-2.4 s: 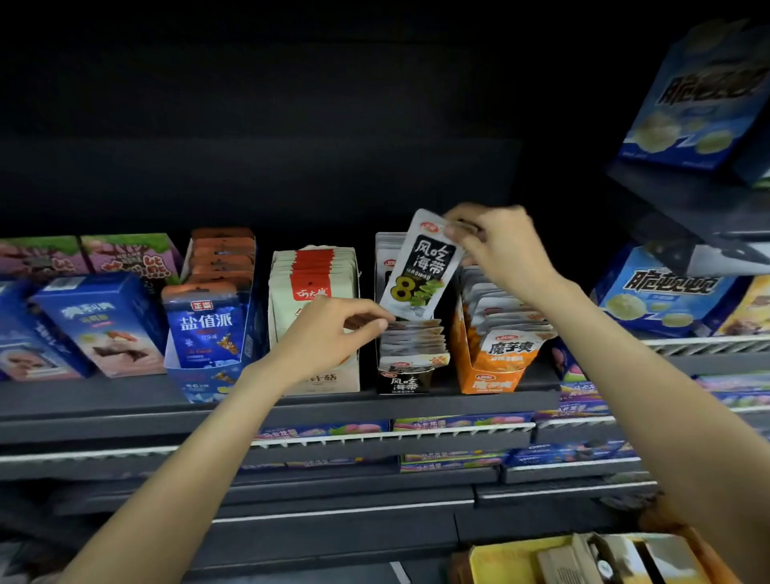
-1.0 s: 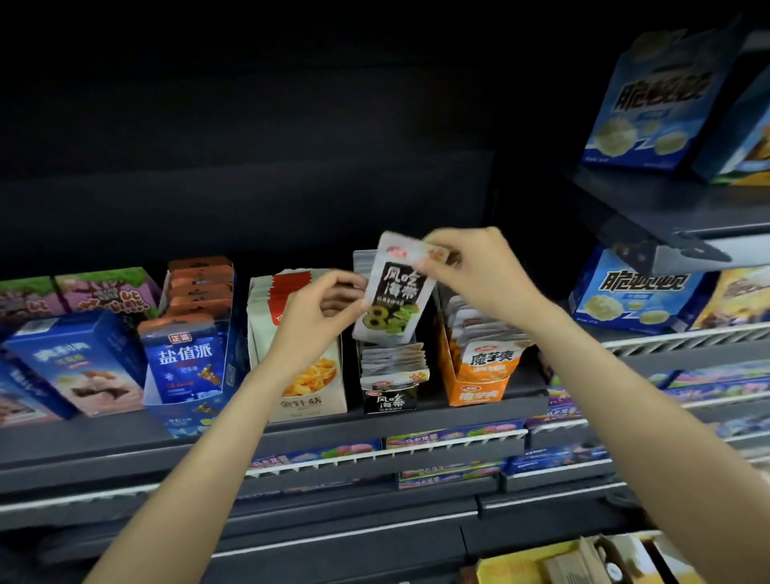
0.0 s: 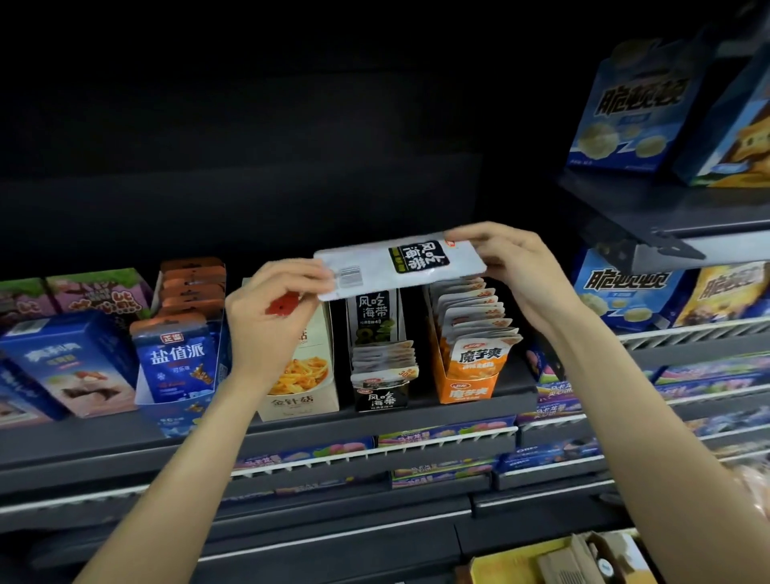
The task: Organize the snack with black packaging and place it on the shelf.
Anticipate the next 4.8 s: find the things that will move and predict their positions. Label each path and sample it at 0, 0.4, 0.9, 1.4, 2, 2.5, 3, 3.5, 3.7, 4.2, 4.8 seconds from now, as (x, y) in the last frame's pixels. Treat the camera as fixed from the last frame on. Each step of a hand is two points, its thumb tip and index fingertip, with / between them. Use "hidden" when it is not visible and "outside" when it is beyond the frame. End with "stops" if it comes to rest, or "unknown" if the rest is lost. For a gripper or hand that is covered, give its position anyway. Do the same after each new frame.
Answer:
black-and-white kelp snack packet: (401, 265) (399, 272) (394, 262) (399, 262) (369, 314) (367, 333) stops
black-and-white kelp snack packet: hidden hidden hidden hidden hidden hidden (369, 344) (375, 270) (376, 269) (370, 276) (368, 279)
left hand: (326, 281)/(329, 274) (331, 300)/(337, 306) (320, 284)/(323, 274) (353, 323)/(351, 298) (358, 343)/(367, 331) (358, 343)/(366, 337) (360, 345)/(363, 327) (350, 300)/(349, 279) (339, 288)/(337, 275) (332, 287)/(330, 274) (327, 311)/(336, 316)
right hand: (475, 246)/(446, 238) (461, 251)/(453, 229) (474, 251)/(440, 235) (438, 229)/(437, 228) (374, 282)/(395, 268) (383, 310)/(383, 304) (379, 320)/(360, 317) (420, 229)/(419, 225) (437, 226)/(430, 228) (441, 246)/(431, 248) (437, 254)/(433, 234)

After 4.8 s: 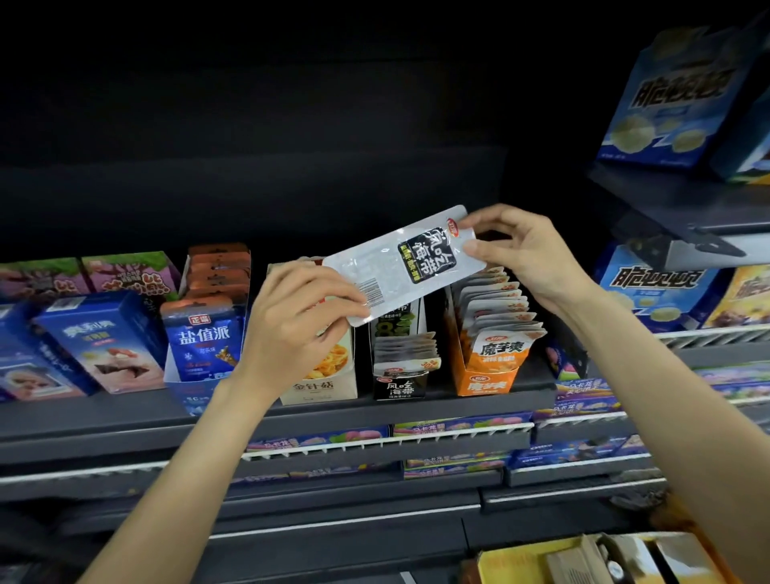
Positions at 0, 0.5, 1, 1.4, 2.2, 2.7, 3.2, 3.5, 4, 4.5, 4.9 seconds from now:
black-and-white kelp snack packet: (403, 264) (413, 260) (427, 254) (395, 311) (397, 326) (397, 326) (397, 326) (397, 326) (397, 326) (397, 326) hidden
black-and-white kelp snack packet: hidden hidden hidden hidden (397, 327) (418, 250) (431, 257) (461, 288) (489, 312) (462, 250) (370, 329)
left hand: (352, 298)/(362, 303) (351, 290)/(352, 285) (376, 295)/(362, 278) (372, 340)/(384, 335) (379, 309)/(382, 311) (375, 304)/(377, 284) (366, 273)/(370, 265) (377, 293)/(388, 288) (381, 291)/(389, 276) (373, 299)/(380, 285) (388, 353)/(396, 335)
right hand: (463, 245)/(460, 224) (484, 233)/(462, 226) (463, 213)/(469, 215) (387, 278)/(399, 271) (407, 323)/(404, 316) (461, 225)/(460, 214) (509, 233)/(494, 240) (518, 250)/(506, 233) (543, 252)/(514, 236) (526, 212)/(526, 212) (411, 267)/(414, 264)

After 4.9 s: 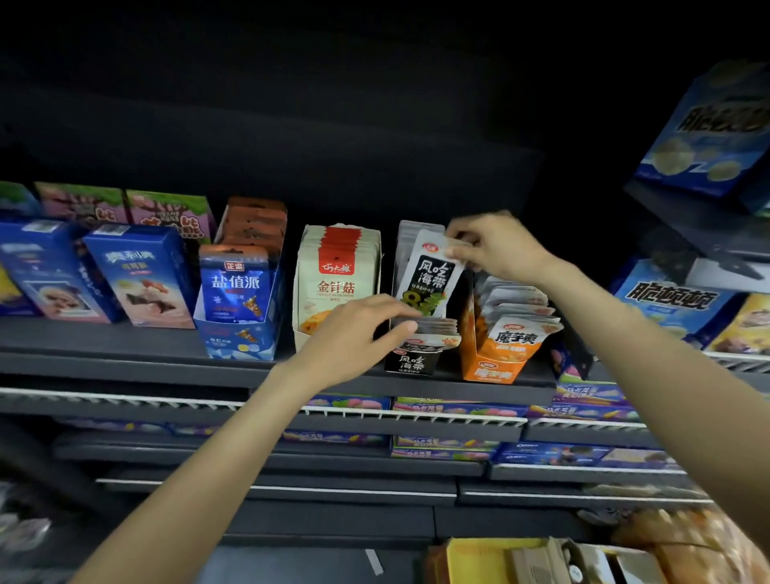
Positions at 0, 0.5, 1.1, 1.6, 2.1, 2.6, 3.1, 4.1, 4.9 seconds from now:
black-and-white kelp snack packet: (431, 278) (417, 283) (445, 265) (443, 273) (447, 272) (466, 244) stops
black-and-white kelp snack packet: hidden hidden hidden hidden hidden (441, 288) (524, 191) (528, 230) (533, 219)
left hand: (413, 322)/(421, 308) (406, 310)/(416, 309) (405, 311)/(416, 310) (406, 308)/(416, 309) (408, 311)/(416, 308) (406, 262)/(406, 266) (420, 267)/(423, 244) (443, 260)/(443, 233) (433, 232)/(444, 261)
right hand: (444, 248)/(446, 246) (419, 263)/(446, 250) (435, 245)/(443, 242) (432, 259)/(438, 246) (431, 265)/(412, 252) (426, 284)/(432, 280) (542, 189)/(548, 185) (557, 254)/(546, 251) (560, 220)/(560, 216)

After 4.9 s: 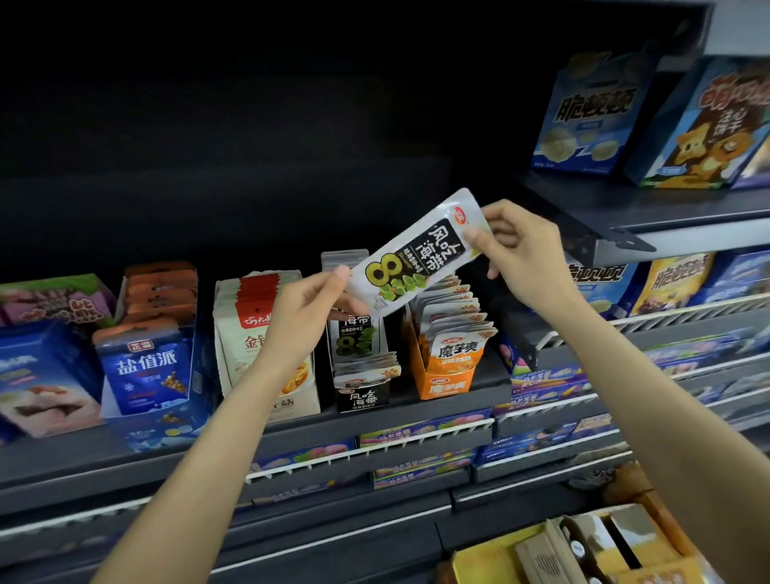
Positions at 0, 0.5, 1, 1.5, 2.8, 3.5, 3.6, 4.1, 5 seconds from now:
black-and-white kelp snack packet: (417, 254) (356, 305) (345, 323) (349, 317) (349, 317) (349, 317) (349, 317) hidden hidden
black-and-white kelp snack packet: hidden hidden hidden (355, 346) (402, 272) (403, 264) (399, 266) (341, 324) (342, 319)
left hand: (346, 267)/(365, 293) (333, 343)/(340, 339) (334, 355)/(345, 349) (345, 321)/(346, 323) (332, 290)/(330, 265) (340, 289)/(348, 286) (343, 297)/(346, 292) (351, 386)/(356, 364) (341, 377)/(343, 368)
right hand: (467, 230)/(467, 226) (367, 267)/(365, 254) (349, 289)/(354, 256) (364, 332)/(364, 326) (470, 284)/(463, 283) (461, 230)/(456, 228) (456, 228)/(451, 225) (354, 283)/(352, 276) (355, 355)/(350, 333)

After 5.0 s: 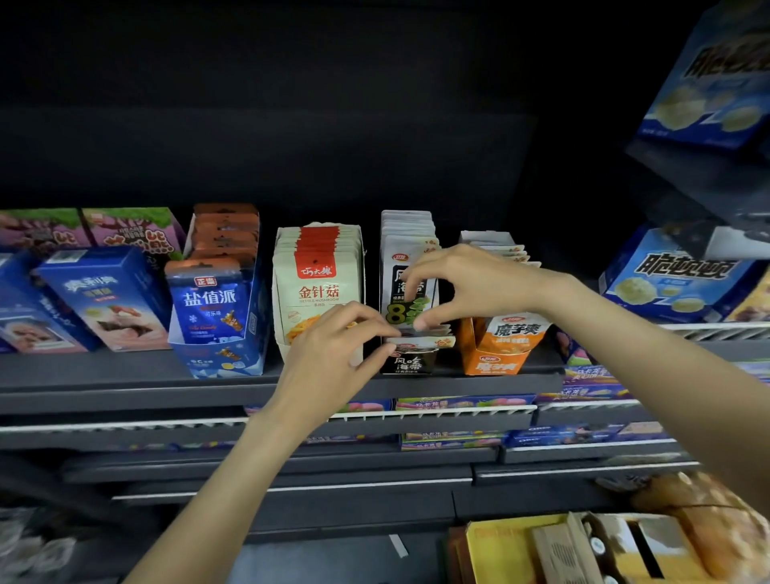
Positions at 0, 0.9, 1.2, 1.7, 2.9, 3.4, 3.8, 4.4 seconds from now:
black-and-white kelp snack packet: (417, 334) (409, 314) (414, 311) (542, 184) (481, 245) (474, 233) (420, 267) (409, 290)
left hand: (393, 340)/(395, 331) (396, 343)/(399, 333) (383, 291)/(385, 264) (408, 251)/(412, 236) (410, 247)/(428, 249) (380, 281)/(385, 274) (377, 284)/(376, 251) (378, 278)/(384, 242)
right hand: (409, 320)/(405, 297) (412, 287)/(401, 282) (410, 287)/(418, 282) (592, 164)/(589, 162) (541, 239)/(529, 233) (507, 204)/(504, 189) (416, 230)/(405, 212) (404, 256)/(410, 225)

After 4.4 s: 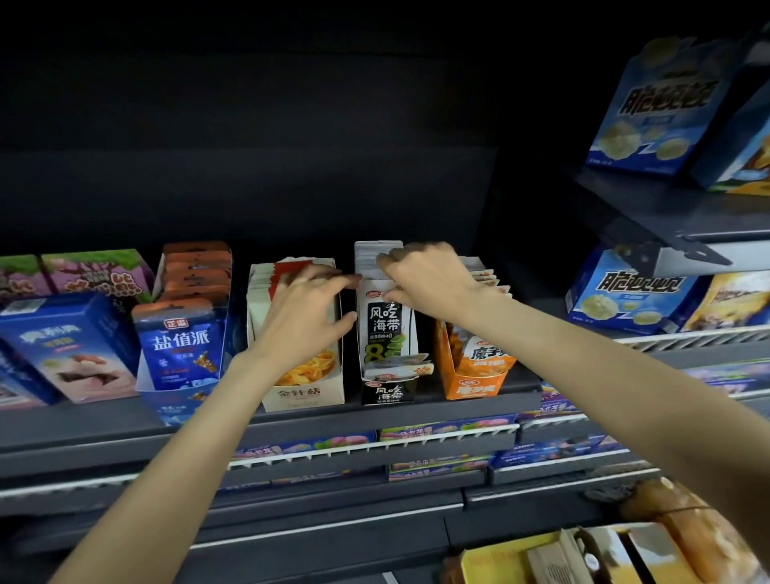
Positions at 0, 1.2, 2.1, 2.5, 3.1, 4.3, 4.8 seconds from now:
black-and-white kelp snack packet: (385, 321) hidden (392, 339) (392, 339) (392, 339) hidden hidden
black-and-white kelp snack packet: hidden (392, 323) (432, 277) (448, 262) (422, 283) (385, 326) (389, 327)
left hand: (355, 309)/(358, 273) (359, 314)/(379, 277) (391, 325)/(386, 317) (387, 320)/(381, 279) (375, 304)/(383, 295) (354, 307)/(364, 277) (378, 326)/(385, 318)
right hand: (379, 286)/(383, 255) (404, 281)/(389, 271) (475, 187)/(467, 232) (494, 229)/(492, 211) (480, 231)/(448, 228) (384, 291)/(383, 273) (425, 323)/(420, 318)

